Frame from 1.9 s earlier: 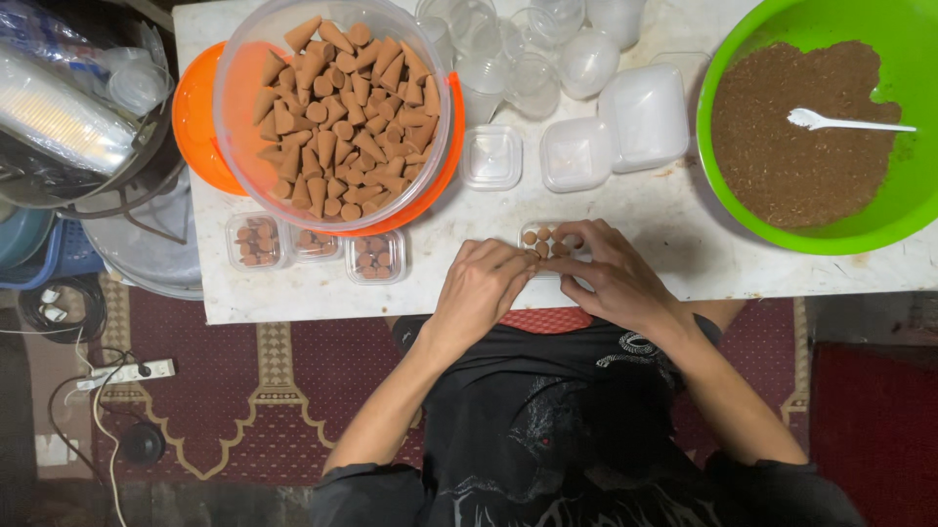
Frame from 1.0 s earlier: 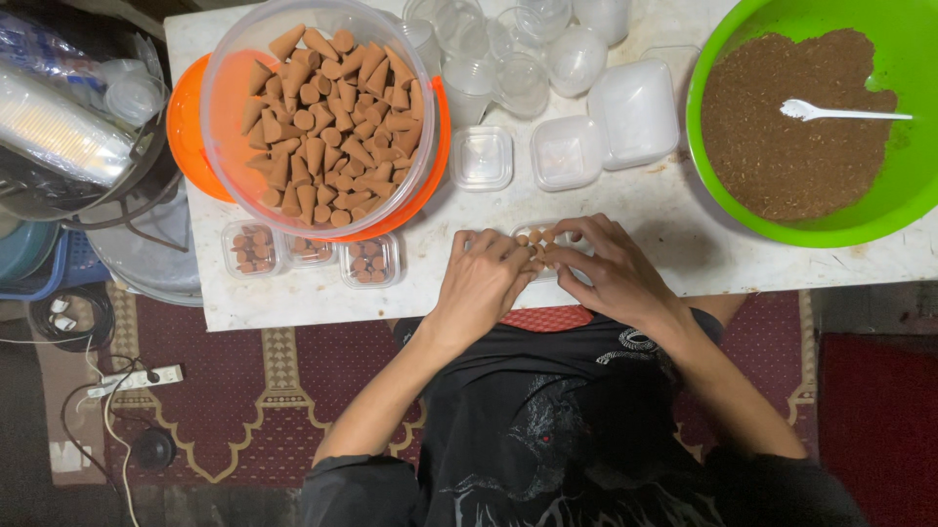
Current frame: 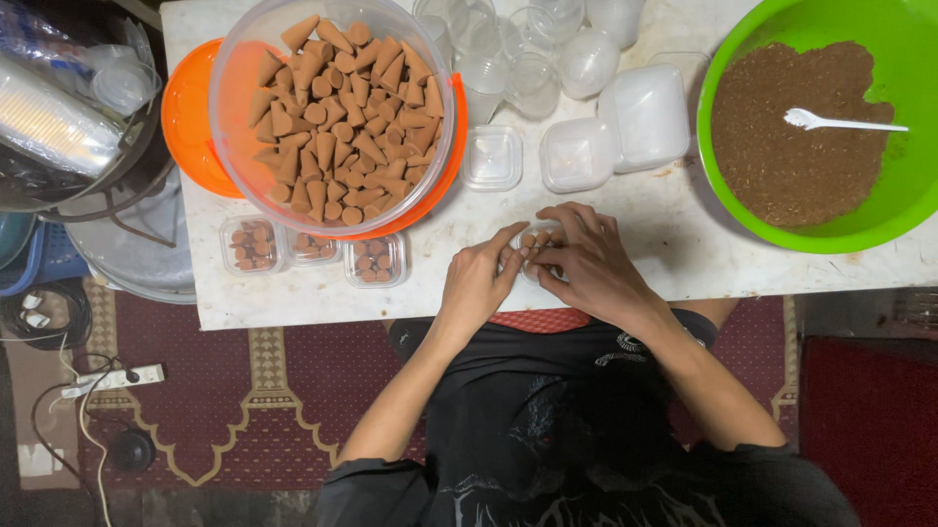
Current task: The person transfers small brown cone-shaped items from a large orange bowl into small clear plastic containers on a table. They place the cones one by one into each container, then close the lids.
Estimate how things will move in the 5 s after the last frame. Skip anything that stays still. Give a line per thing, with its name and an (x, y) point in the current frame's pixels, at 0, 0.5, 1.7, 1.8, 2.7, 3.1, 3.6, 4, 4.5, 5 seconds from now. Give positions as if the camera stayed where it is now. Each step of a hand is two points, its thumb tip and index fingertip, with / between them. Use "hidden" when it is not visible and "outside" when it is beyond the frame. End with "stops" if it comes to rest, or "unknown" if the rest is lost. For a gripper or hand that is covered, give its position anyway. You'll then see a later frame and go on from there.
left hand: (521, 252)/(527, 225) (523, 262)/(532, 247) (536, 264)/(531, 239) (534, 263)/(530, 242) (530, 255)/(527, 237) (499, 251)/(514, 243) (497, 260)/(493, 245) (474, 269)/(470, 255) (337, 189)/(326, 181) (358, 148)/(350, 148)
right hand: (535, 269)/(547, 275) (571, 246)/(565, 242) (561, 267)/(568, 262) (563, 266)/(568, 261) (579, 252)/(575, 249) (576, 235)/(569, 230) (558, 217)/(542, 202) (525, 184)/(512, 176) (409, 70)/(438, 64) (424, 56)/(426, 78)

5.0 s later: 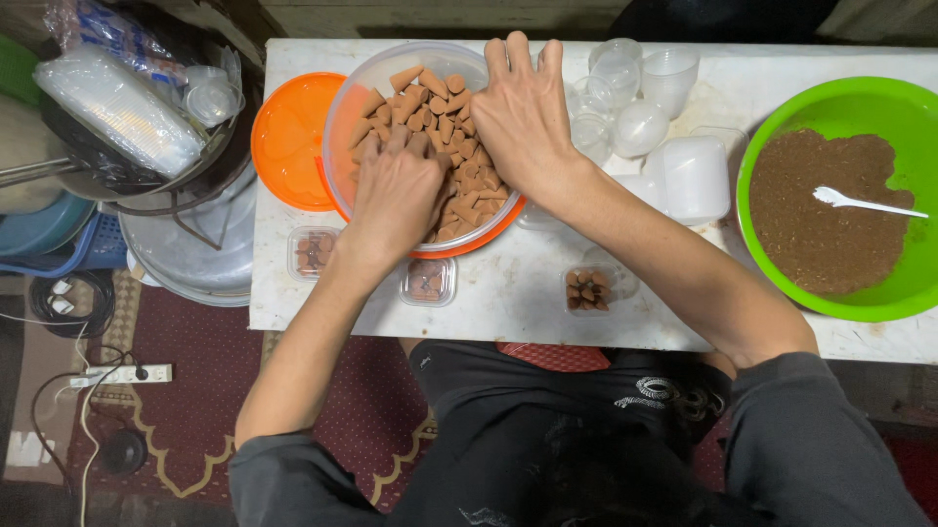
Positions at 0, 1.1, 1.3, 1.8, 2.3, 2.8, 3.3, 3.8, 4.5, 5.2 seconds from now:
small brown cone: hidden (493, 239) (547, 270) (587, 302) stops
small brown cone: hidden hidden (571, 132) (631, 292) (607, 310) stops
left hand: (438, 177)/(430, 176) (486, 249)/(456, 227) (543, 276)/(523, 260) (586, 308)/(586, 304) (591, 314)/(589, 319) (590, 314)/(591, 316) (586, 326)/(586, 319) (585, 323)/(584, 312) (578, 306)/(583, 300) (588, 309)/(587, 296)
right hand: (508, 107)/(506, 125) (502, 119)/(496, 85) (565, 133)/(563, 129) (636, 302)/(642, 296) (609, 317)/(608, 317) (608, 318)/(606, 315) (608, 317)/(603, 314) (608, 318)/(605, 314) (603, 311)/(597, 311) (603, 306)/(597, 292)

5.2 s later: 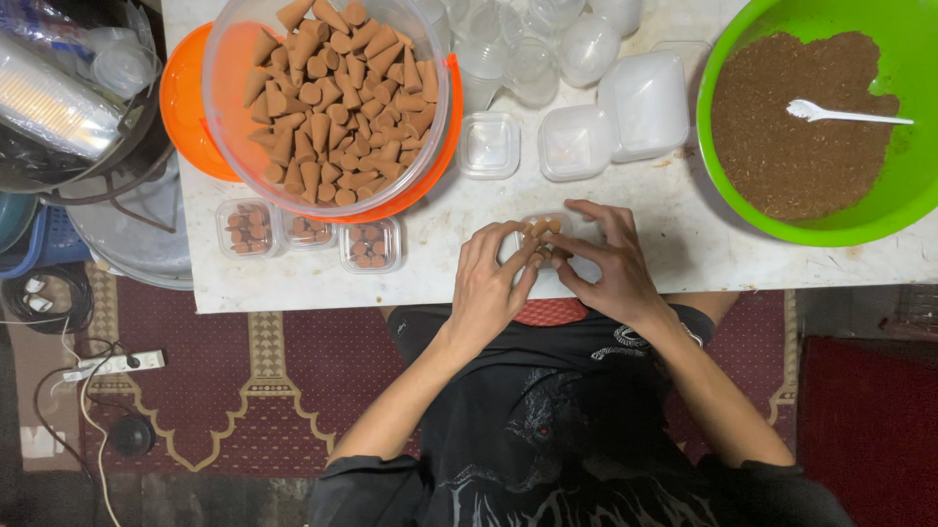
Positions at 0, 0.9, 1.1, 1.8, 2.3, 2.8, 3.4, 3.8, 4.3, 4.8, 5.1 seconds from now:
left hand: (538, 261)/(537, 246) (533, 262)/(536, 255) (536, 262)/(532, 259) (530, 257)/(530, 245) (534, 254)/(534, 232) stops
right hand: (556, 256)/(547, 242) (565, 249)/(554, 246) (561, 254)/(553, 254) (558, 254)/(539, 244) (571, 252)/(558, 238) (552, 235)/(544, 232) (548, 243)/(542, 233) (553, 242)/(551, 232) (553, 231)/(558, 230) (552, 230)/(562, 231) (565, 232)/(566, 230)

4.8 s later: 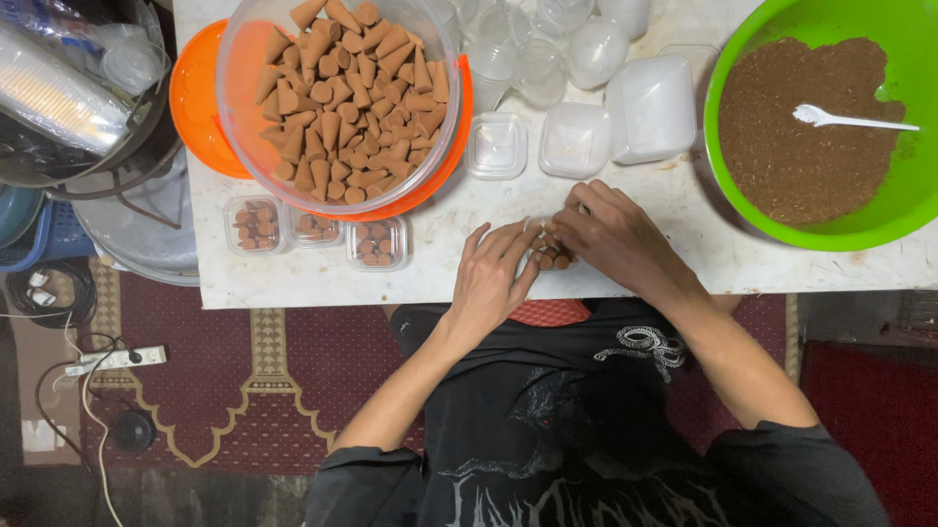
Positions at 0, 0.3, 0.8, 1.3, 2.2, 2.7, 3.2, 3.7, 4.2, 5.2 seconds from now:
small brown cone: hidden hidden hidden hidden hidden (397, 40) (526, 118) (572, 228) (566, 242) (557, 242)
small brown cone: hidden hidden hidden hidden hidden hidden hidden (356, 34) (496, 207) (537, 249)
left hand: (539, 256)/(540, 228) (536, 252)/(538, 225) (494, 255)/(501, 240) (392, 234)/(396, 226) (270, 74)/(264, 63) (347, 46)/(332, 44) (355, 33)/(332, 42) (354, 63)/(328, 67) (490, 232)/(482, 203) (550, 263)/(541, 227)
right hand: (559, 230)/(568, 231) (572, 232)/(573, 230) (575, 228)/(569, 222) (476, 162)/(471, 152) (400, 48)/(400, 51) (405, 50)/(404, 25) (521, 120)/(530, 100) (574, 222)/(577, 216) (570, 250)/(565, 241) (563, 250)/(565, 240)

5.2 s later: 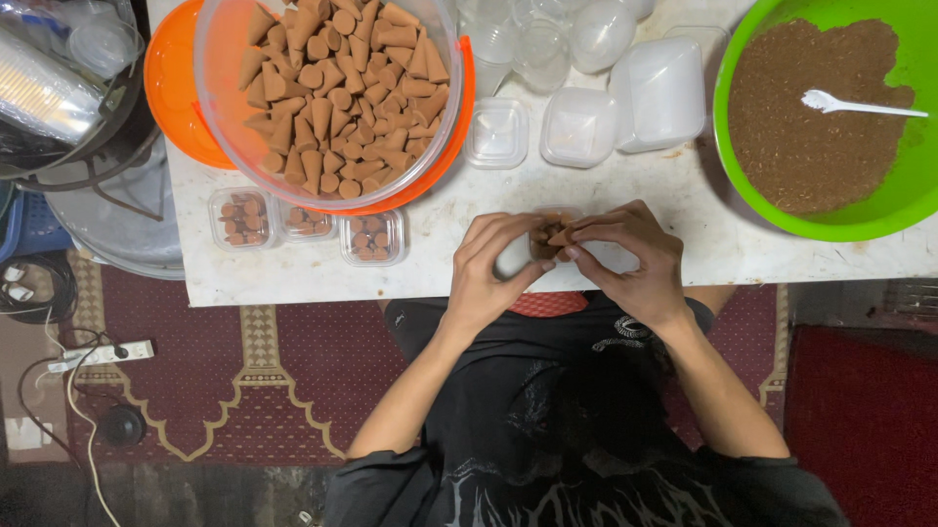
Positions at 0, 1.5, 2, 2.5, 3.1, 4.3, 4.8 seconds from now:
left hand: (552, 258)/(543, 221) (549, 273)/(549, 244) (542, 254)/(535, 234) (547, 256)/(536, 225) (546, 249)/(536, 221) (544, 250)/(536, 225) (506, 248)/(505, 231)
right hand: (566, 246)/(569, 235) (578, 245)/(569, 239) (572, 223)/(550, 217) (571, 223)/(551, 217) (571, 218)/(548, 216) (558, 220)/(559, 217) (593, 203)/(583, 198)

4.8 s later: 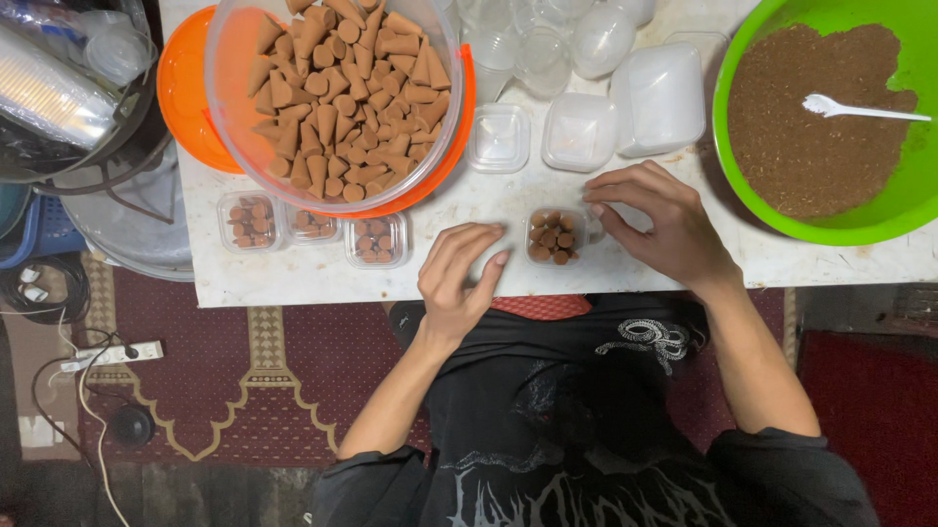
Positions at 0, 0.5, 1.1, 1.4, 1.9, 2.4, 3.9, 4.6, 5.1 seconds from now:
small brown cone: hidden hidden hidden hidden hidden hidden (521, 105) (578, 151) (607, 209)
small brown cone: hidden hidden hidden hidden hidden hidden hidden (392, 182) (524, 249)
left hand: (507, 250)/(506, 233) (378, 243)/(372, 231) (267, 135)/(264, 123) (268, 132)/(263, 118) (313, 153)/(268, 157) (333, 171)/(308, 121) (304, 175)/(330, 144) (386, 197)/(390, 168) (522, 267)/(526, 227)
right hand: (594, 205)/(584, 201) (506, 141)/(500, 134) (475, 60)/(469, 67) (429, 57)/(431, 67) (426, 48)/(432, 73) (427, 52)/(438, 68) (514, 112)/(512, 91) (576, 150)/(575, 136) (597, 213)/(594, 192)

